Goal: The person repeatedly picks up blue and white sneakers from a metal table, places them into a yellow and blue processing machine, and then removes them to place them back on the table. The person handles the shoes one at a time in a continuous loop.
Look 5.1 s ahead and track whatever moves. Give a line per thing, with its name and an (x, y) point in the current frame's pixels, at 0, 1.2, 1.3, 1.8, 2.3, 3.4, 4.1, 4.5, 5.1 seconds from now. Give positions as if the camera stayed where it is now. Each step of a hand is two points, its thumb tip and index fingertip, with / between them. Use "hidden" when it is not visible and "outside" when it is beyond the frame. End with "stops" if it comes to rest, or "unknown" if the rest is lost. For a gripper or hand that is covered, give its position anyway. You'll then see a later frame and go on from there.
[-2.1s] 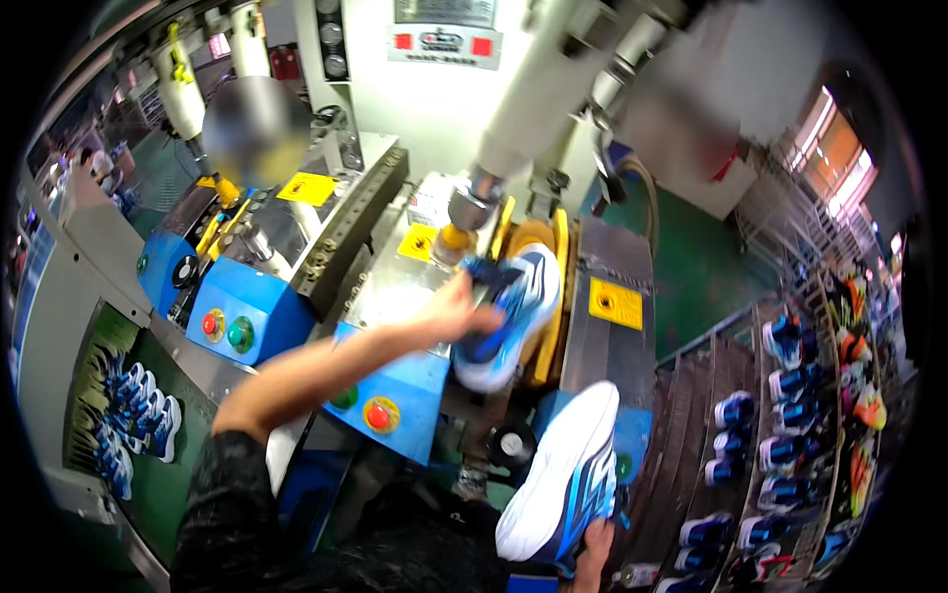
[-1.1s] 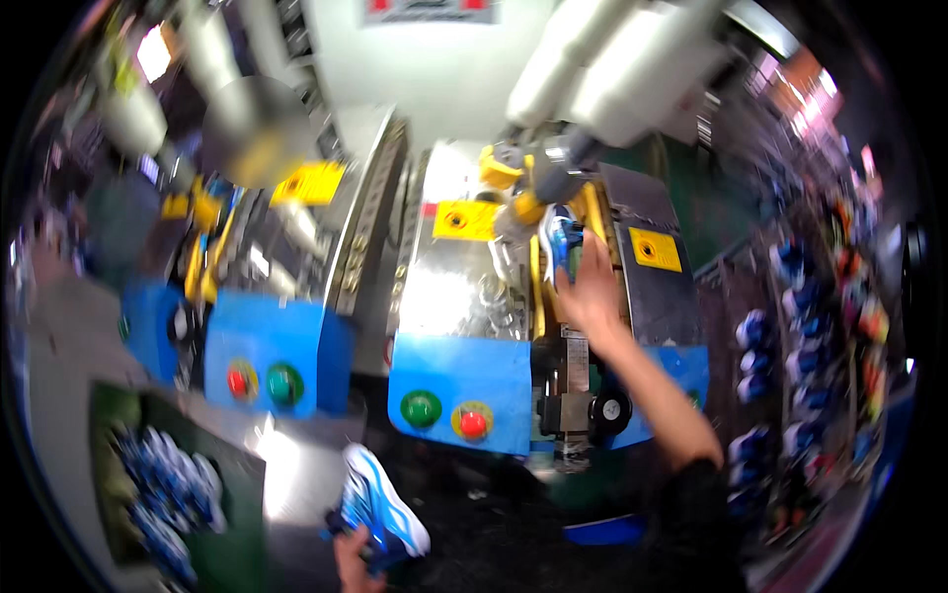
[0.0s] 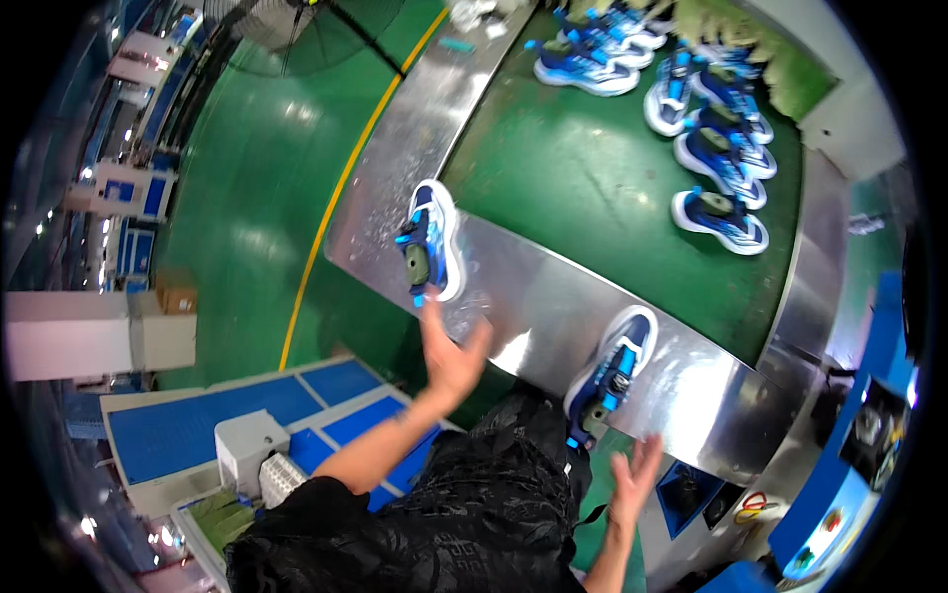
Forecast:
blue and white sneaker: (610, 377) (241, 481) (249, 492) hidden hidden hidden hidden hidden hidden
blue and white sneaker: (431, 242) (286, 568) (304, 561) hidden hidden hidden hidden hidden hidden
blue and white sneaker: (720, 221) (720, 221) (720, 221) (720, 221) (696, 212) (802, 546) (879, 448) (865, 427) hidden
blue and white sneaker: hidden hidden hidden hidden hidden hidden (869, 272) (772, 231) (803, 367)
left hand: (488, 326)/(436, 291) (282, 557)/(302, 567) (296, 556)/(311, 569) (578, 291)/(595, 278) (473, 142)/(473, 123) (882, 425)/(902, 374) (862, 233)/(856, 228) (768, 203)/(755, 216) (790, 358)/(784, 354)
right hand: (617, 458)/(657, 435) (236, 477)/(217, 469) (242, 496)/(227, 494) (508, 512)/(552, 525) (691, 203)/(711, 246) (745, 579)/(764, 556) unknown

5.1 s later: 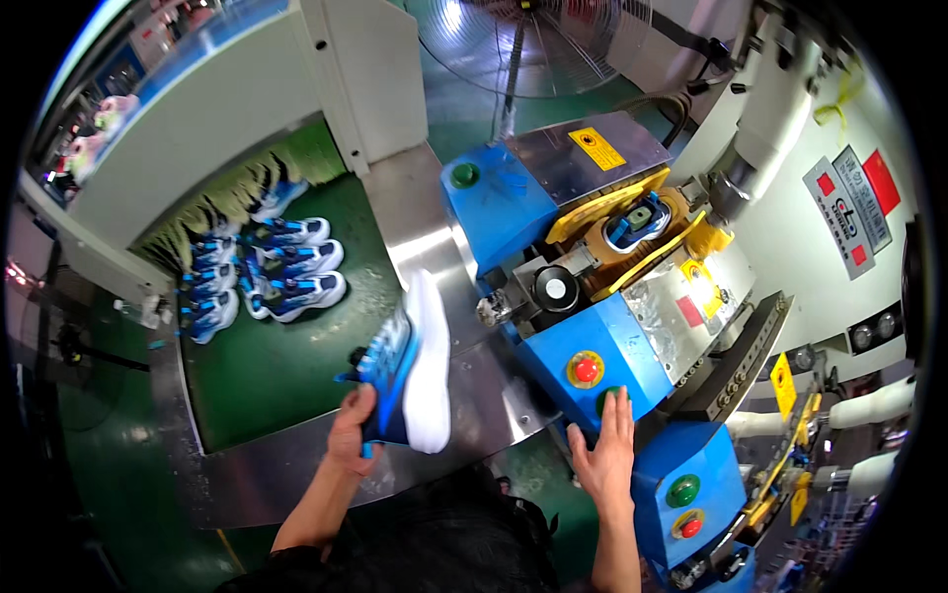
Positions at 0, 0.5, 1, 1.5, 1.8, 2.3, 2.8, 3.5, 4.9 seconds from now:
blue and white sneaker: hidden hidden hidden hidden (722, 473) (722, 473) (727, 471) (467, 538) (361, 501)
blue and white sneaker: (404, 365) (264, 470) (262, 468) (223, 449) hidden hidden hidden hidden (232, 481)
blue and white sneaker: (212, 314) (212, 314) (212, 314) (246, 426) (216, 403) outside outside (735, 481) hidden
left hand: (365, 385)/(381, 377) (270, 482)/(255, 480) (261, 475)/(235, 463) (207, 454)/(193, 442) (195, 397)/(238, 389) outside/(597, 566) (730, 481)/(742, 450) (454, 559)/(453, 537) (365, 523)/(330, 494)
right hand: (576, 432)/(613, 396) (446, 489)/(448, 476) (218, 324)/(206, 295) (251, 434)/(264, 406) (245, 485)/(252, 427) outside outside (749, 472)/(749, 475) (458, 557)/(453, 551)

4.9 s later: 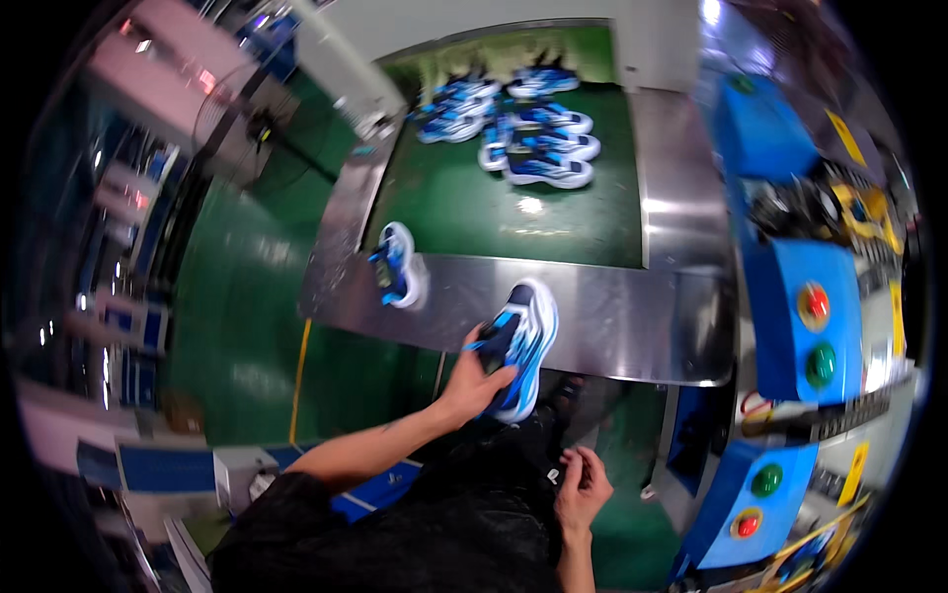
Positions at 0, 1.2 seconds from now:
blue and white sneaker: (518, 348) (372, 576)
left hand: (514, 368)/(492, 326) (325, 525)/(404, 560)
right hand: (577, 457)/(576, 448) (309, 542)/(376, 562)

